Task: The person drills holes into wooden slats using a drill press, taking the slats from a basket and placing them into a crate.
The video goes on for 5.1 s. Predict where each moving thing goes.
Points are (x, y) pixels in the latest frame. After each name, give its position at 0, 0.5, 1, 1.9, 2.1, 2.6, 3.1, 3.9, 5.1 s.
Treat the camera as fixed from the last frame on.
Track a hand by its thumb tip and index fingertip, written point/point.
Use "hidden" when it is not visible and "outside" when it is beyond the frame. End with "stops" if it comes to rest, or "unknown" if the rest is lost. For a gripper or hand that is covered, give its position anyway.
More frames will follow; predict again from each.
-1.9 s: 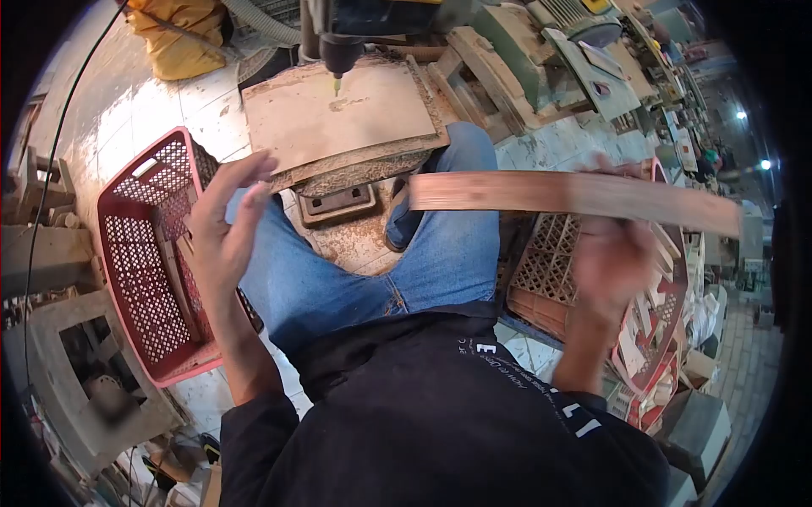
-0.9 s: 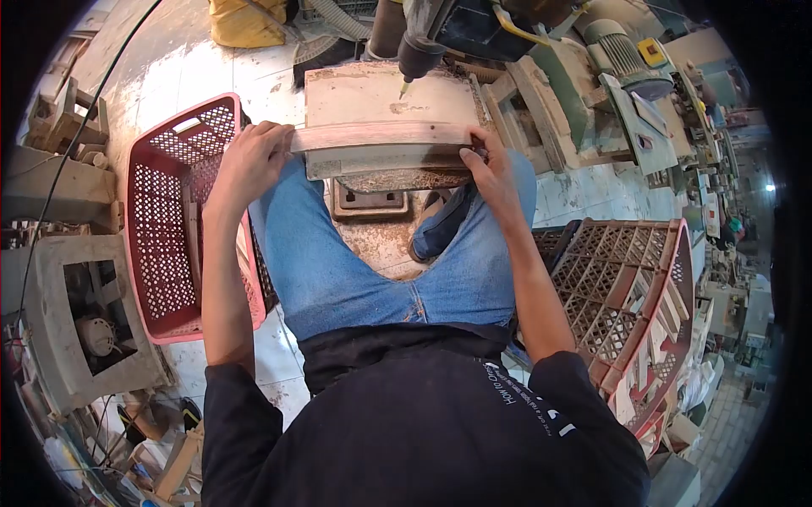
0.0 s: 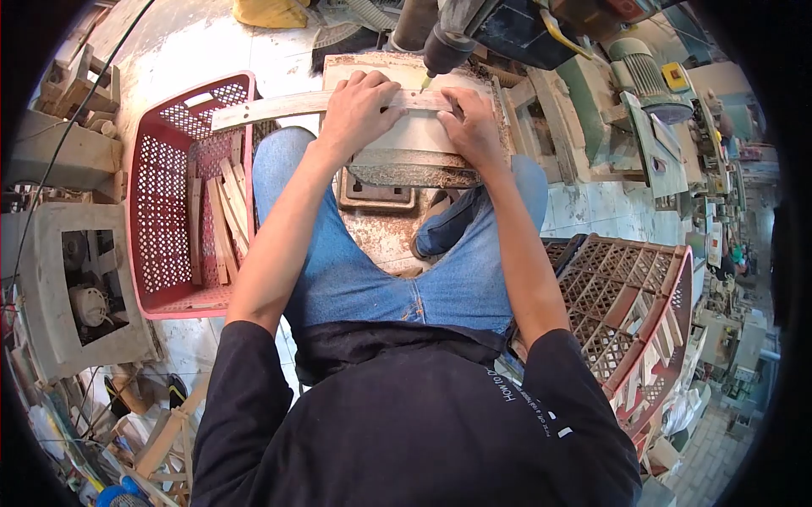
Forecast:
drill press feed lever with black grip: hidden hidden (694, 37) (719, 134) (713, 136) (704, 145) (692, 152) (668, 165) (542, 127)
right hand: (444, 116)/(446, 93) (559, 58)/(564, 45) unknown

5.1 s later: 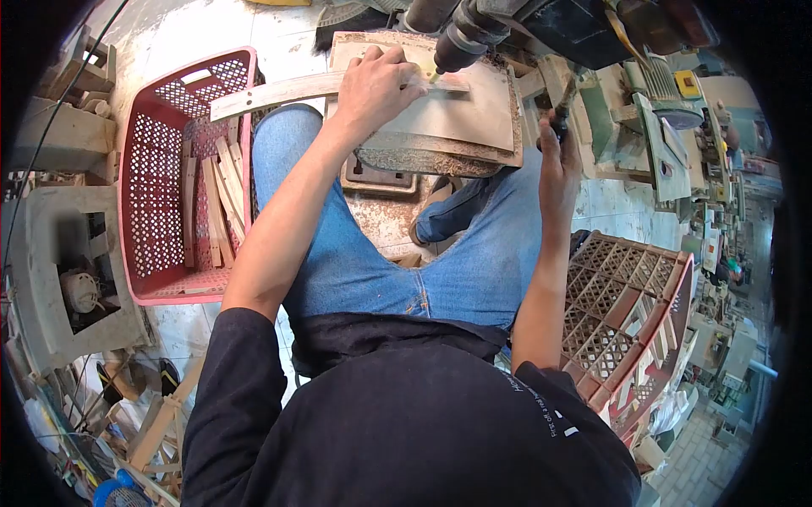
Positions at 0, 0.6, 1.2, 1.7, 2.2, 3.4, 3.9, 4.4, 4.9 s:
wooden slat with drilled holes: (334, 84) (332, 84) (332, 84) (334, 83) (333, 83) (329, 118) (290, 164) (287, 179) (294, 191)
drill press feed lever with black grip: (561, 123) (547, 96) (538, 80) (534, 70) (549, 108) hidden hidden hidden hidden
left hand: (418, 91)/(414, 70) (418, 90)/(413, 70) (421, 90)/(412, 70) (419, 91)/(413, 71) (419, 91)/(415, 69) (380, 130)/(388, 104) (347, 120)/(342, 97) (340, 106)/(338, 103) (352, 104)/(349, 105)
right hand: (548, 127)/(546, 118) (531, 98)/(537, 95) (522, 79)/(530, 79) (522, 61)/(531, 59) (535, 109)/(534, 111) (549, 114)/(536, 107) (523, 121)/(509, 114) (391, 192)/(370, 194) (378, 204)/(358, 211)

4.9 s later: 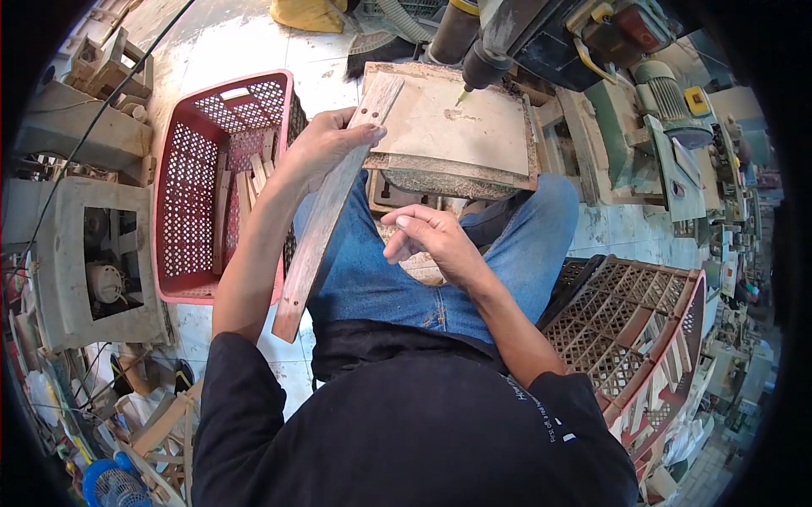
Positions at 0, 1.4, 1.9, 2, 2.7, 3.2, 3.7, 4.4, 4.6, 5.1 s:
wooden slat with drilled holes: (327, 203) (391, 115) (371, 106) (369, 108) stops
drill press feed lever with black grip: hidden hidden hidden hidden hidden (688, 55) hidden (743, 144) (739, 148) (727, 160)
left hand: (382, 129)/(379, 130) (294, 80)/(276, 74) (441, 125)/(436, 98) stops
right hand: (401, 217)/(384, 224) (481, 142)/(483, 117) (482, 133)/(482, 109) (480, 133)/(480, 110) (475, 126)/(476, 100) unknown

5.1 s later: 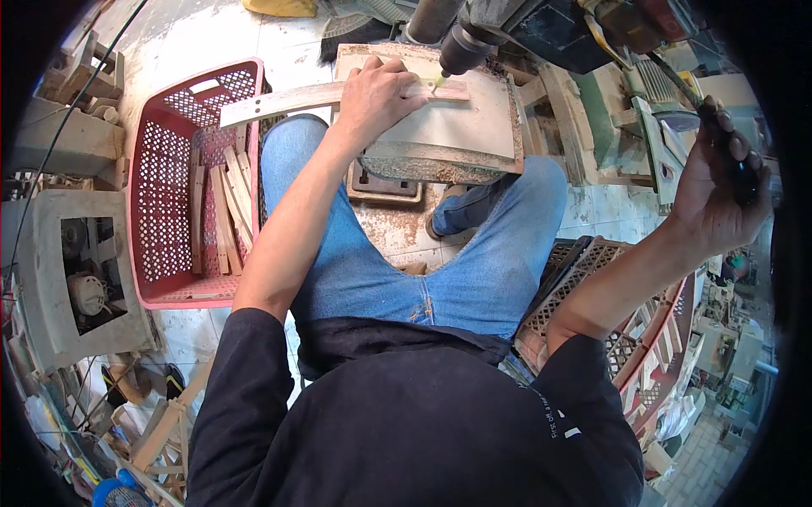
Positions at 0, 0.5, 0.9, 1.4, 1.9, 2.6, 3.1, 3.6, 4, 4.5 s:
drill press feed lever with black grip: (731, 155) (717, 165) (706, 171) (678, 182) (635, 181) (558, 125) (545, 109) (539, 96) (535, 88) (534, 73)
right hand: (762, 178)/(753, 161) (754, 189)/(741, 175) (742, 191)/(728, 180) (719, 195)/(699, 192) (674, 181)/(663, 148) (552, 130)/(544, 116) (535, 113)/(533, 104) (531, 97)/(528, 89) (526, 90)/(531, 83) (519, 73)/(531, 64)

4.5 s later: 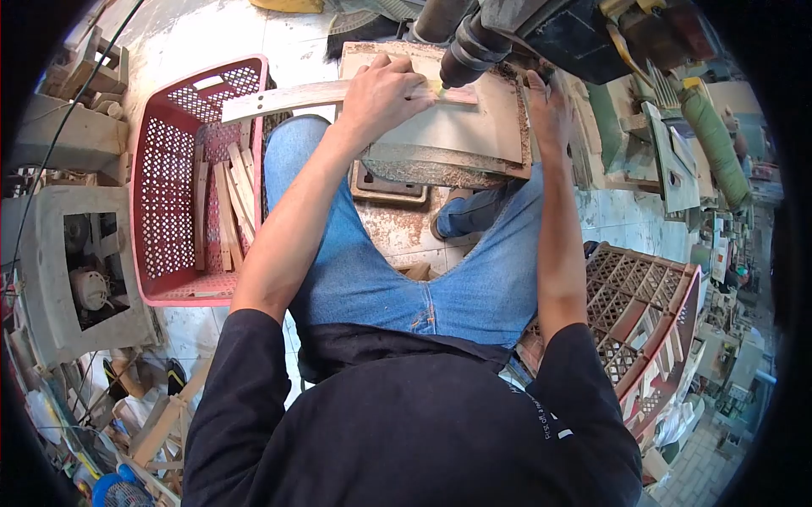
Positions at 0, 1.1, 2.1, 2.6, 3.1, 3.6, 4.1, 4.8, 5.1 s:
wooden slat with drilled holes: (343, 91) (348, 94) (208, 152) (237, 199) stops
wooden slat with drilled holes: hidden hidden hidden hidden hidden (643, 370) (738, 394) (416, 155) (367, 103)
left hand: (425, 102)/(417, 80) (426, 104)/(416, 79) (219, 157)/(215, 142) (241, 139)/(247, 131) (296, 99)/(301, 93) (296, 103)/(301, 96) (293, 103)/(297, 98) (410, 175)/(423, 139) (355, 120)/(367, 90)
right hand: (529, 76)/(541, 67) (722, 202)/(689, 131) (598, 148)/(580, 131) (668, 285)/(661, 262) (678, 351)/(673, 347) (633, 364)/(642, 351) unknown

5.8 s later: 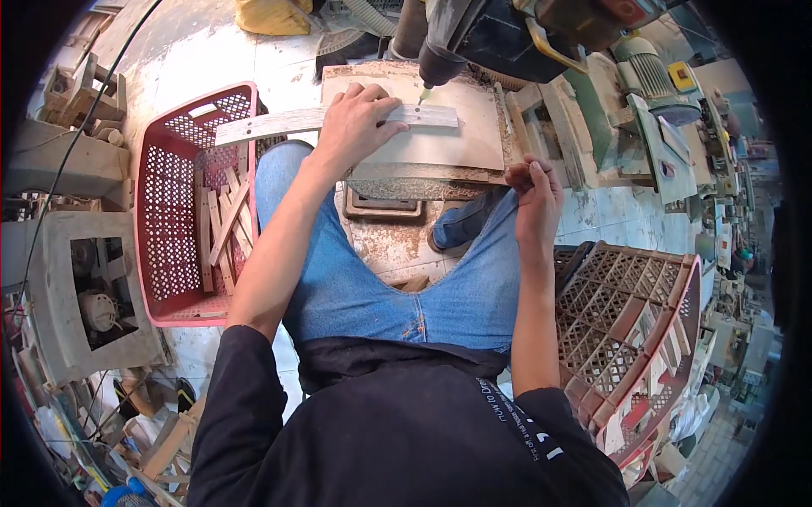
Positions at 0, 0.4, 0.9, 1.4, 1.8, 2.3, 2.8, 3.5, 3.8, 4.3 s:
drill press feed lever with black grip: hidden hidden hidden (732, 96) (738, 131) (728, 151) (716, 163) (701, 175) (695, 179) (649, 188)
right hand: (537, 162)/(526, 155) (600, 106)/(587, 96) unknown

